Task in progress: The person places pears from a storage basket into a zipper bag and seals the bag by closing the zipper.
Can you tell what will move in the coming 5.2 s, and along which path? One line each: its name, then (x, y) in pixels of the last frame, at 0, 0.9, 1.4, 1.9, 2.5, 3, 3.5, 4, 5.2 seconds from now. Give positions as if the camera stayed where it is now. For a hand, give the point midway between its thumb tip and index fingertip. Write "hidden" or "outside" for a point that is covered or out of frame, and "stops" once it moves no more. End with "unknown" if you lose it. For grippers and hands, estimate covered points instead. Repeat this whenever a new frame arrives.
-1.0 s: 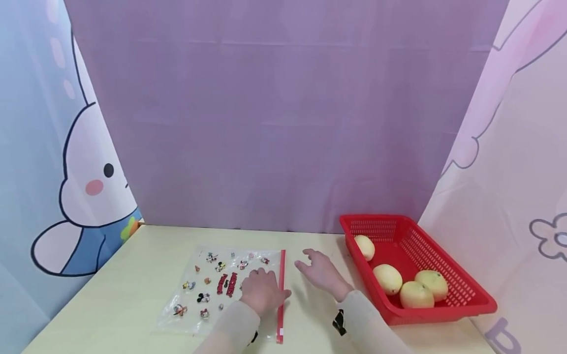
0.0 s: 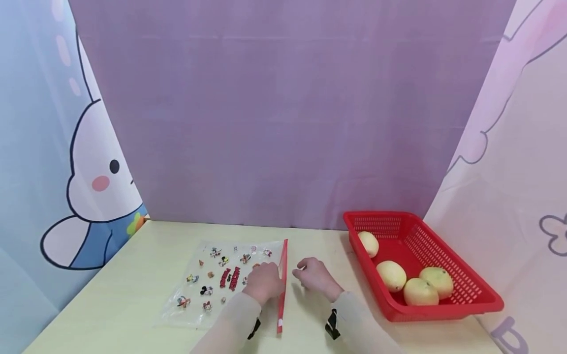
clear printed zipper bag: (230, 283) (237, 276) (242, 271) (253, 260) (265, 254) (266, 258) (272, 260) (276, 260) (278, 261)
left hand: (277, 283) (278, 268) (279, 252) (268, 240) (253, 226) (247, 229) (260, 231) (268, 231) (271, 230)
right hand: (292, 271) (287, 270) (291, 266) (297, 258) (310, 244) (317, 238) (313, 238) (312, 244) (352, 240)

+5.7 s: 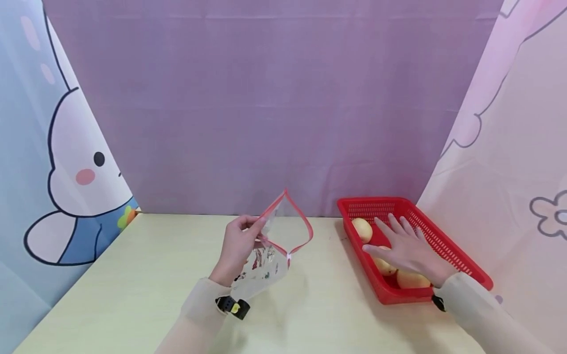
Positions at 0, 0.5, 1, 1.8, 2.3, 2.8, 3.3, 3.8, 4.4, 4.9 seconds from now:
yellow pear: (413, 278) (413, 278) (413, 278) (411, 275) (412, 273) (411, 263) (404, 246) (395, 231) (379, 213) (354, 206)
right hand: (369, 236) (383, 248) (391, 269) (392, 277) (396, 278) (395, 262) (388, 243) (385, 223) (370, 203) (345, 197)

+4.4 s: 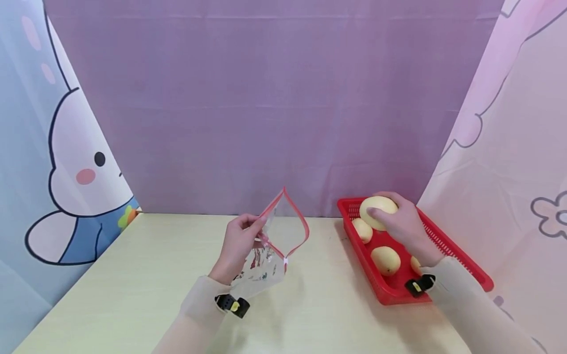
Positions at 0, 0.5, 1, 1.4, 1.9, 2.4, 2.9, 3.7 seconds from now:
yellow pear: (378, 213) (353, 206) (326, 210) (312, 215) (301, 222) (274, 265) (264, 261) (266, 264)
right hand: (370, 203) (345, 197) (319, 202) (303, 204) (290, 214) (292, 215) (295, 217) (318, 216)

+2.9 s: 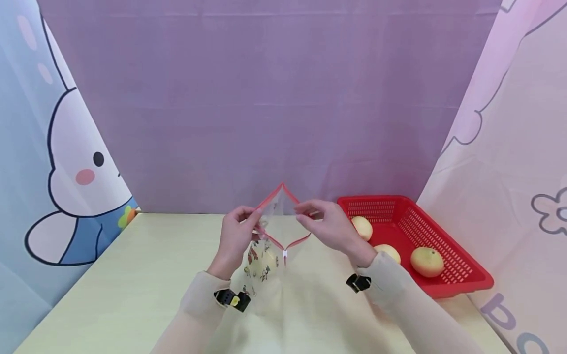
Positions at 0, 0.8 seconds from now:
right hand: (294, 216) (317, 215)

